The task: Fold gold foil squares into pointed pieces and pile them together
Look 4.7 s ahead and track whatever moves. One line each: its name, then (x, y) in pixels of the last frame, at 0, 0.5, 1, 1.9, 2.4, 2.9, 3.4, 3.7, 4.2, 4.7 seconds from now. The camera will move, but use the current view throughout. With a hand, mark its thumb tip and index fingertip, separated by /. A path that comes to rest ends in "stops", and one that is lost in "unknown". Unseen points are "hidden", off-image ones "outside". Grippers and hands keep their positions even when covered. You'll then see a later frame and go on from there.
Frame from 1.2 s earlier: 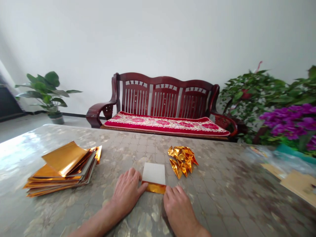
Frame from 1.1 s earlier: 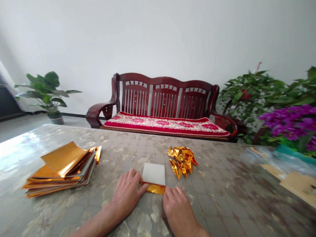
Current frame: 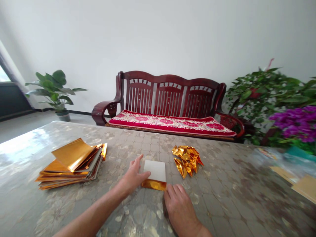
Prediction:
left hand: (147, 171)/(142, 155) (148, 168)/(140, 155) (147, 175)/(144, 156) (149, 182)/(148, 184) (150, 183)/(147, 187) (149, 180)/(145, 187) (148, 179)/(147, 184) stops
right hand: (166, 193)/(165, 197) (169, 193)/(165, 197) (169, 191)/(164, 193) (166, 185)/(165, 187) (163, 185)/(162, 188) (164, 181)/(166, 187) stops

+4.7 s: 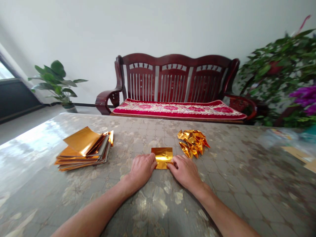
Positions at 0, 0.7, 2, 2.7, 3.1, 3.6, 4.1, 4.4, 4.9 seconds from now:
gold foil sheet with pale backing: (162, 159) (162, 159) (162, 158) (162, 158) (163, 158) (165, 167) (164, 161) stops
left hand: (155, 161)/(153, 164) (158, 166)/(157, 168) (149, 159)/(148, 159) (152, 158)/(155, 153) (163, 168)/(168, 160) (163, 169)/(169, 165) (160, 164)/(160, 164) (160, 170)/(161, 168) (159, 166)/(159, 168)
right hand: (170, 163)/(174, 167) (170, 163)/(171, 162) (177, 169)/(172, 173) (175, 168)/(169, 170) (168, 170)/(166, 162) (172, 169)/(162, 163) (172, 164)/(167, 162) (172, 167)/(169, 168) (172, 167)/(172, 170)

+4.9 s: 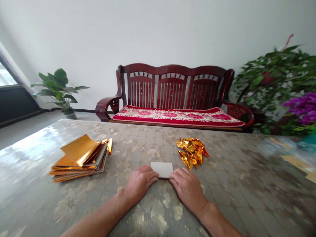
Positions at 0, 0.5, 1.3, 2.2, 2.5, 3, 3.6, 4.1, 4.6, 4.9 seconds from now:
gold foil sheet with pale backing: (162, 170) (161, 171) (162, 171) (162, 170) (161, 169) (162, 172) (164, 171) (165, 172) (164, 177) (165, 178)
left hand: (157, 177)/(158, 179) (155, 173)/(154, 177) (154, 172)/(155, 171) (158, 183)/(160, 183) (156, 188)/(162, 184) (150, 188)/(156, 182) (161, 184)/(159, 176) (154, 173)/(158, 169) (153, 180)/(156, 183) (158, 188)/(163, 186)
right hand: (171, 178)/(171, 181) (171, 175)/(171, 177) (170, 174)/(169, 174) (168, 177)/(165, 175) (168, 183)/(161, 177) (181, 185)/(171, 180) (172, 176)/(171, 176) (172, 179)/(170, 181) (170, 183)/(169, 186) (173, 180)/(170, 182)

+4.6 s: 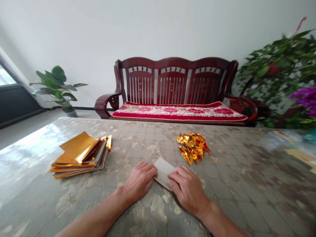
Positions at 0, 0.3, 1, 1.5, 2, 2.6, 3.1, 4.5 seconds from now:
gold foil sheet with pale backing: (164, 172) (165, 173) (166, 176) (166, 176) (166, 177) (166, 178) (165, 182) (166, 182)
left hand: (153, 175)/(156, 178) (158, 184)/(163, 181) (162, 191)/(167, 185) (163, 192)/(167, 187) (163, 191)/(167, 186) (163, 190)/(167, 187) (163, 193)/(168, 187) (161, 186)/(167, 179)
right hand: (169, 179)/(169, 182) (173, 175)/(170, 177) (173, 174)/(173, 170) (174, 175)/(172, 171) (172, 171)/(166, 164) (169, 169)/(166, 163) (167, 172)/(162, 168) (173, 177)/(165, 172)

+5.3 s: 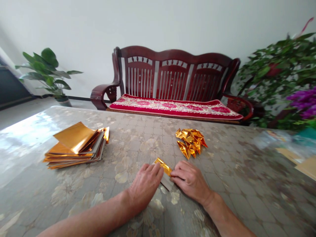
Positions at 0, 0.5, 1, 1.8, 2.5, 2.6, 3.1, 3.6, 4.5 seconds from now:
gold foil sheet with pale backing: (165, 174) (164, 173) (162, 169) (161, 167) (160, 166) (160, 165) (158, 163) (160, 163) (157, 164)
left hand: (158, 179)/(164, 174) (157, 177)/(162, 173) (155, 174)/(163, 168) (157, 177)/(166, 170) (159, 179)/(165, 173) (158, 179)/(161, 176) (158, 182)/(161, 179) (159, 180)/(164, 175) (158, 181)/(155, 182)
right hand: (171, 176)/(171, 177) (173, 178)/(170, 175) (173, 175)/(168, 176) (173, 173)/(167, 173) (172, 173)/(170, 176) (171, 176)/(168, 179) (170, 172)/(161, 166) (168, 173)/(160, 167) (167, 158)/(163, 159)

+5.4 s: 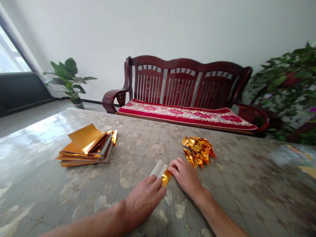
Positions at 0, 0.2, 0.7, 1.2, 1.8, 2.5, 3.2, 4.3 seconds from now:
left hand: (159, 196)/(161, 196) (159, 193)/(160, 196) (161, 186)/(165, 183) (163, 193)/(170, 183) (162, 185)/(161, 186) (158, 181)/(155, 187) (157, 175)/(153, 182) (153, 176)/(149, 178)
right hand: (170, 166)/(171, 169) (170, 166)/(172, 169) (170, 166)/(172, 169) (171, 166)/(169, 166) (169, 174)/(168, 169) (176, 179)/(173, 183) (170, 170)/(172, 176) (169, 172)/(171, 174)

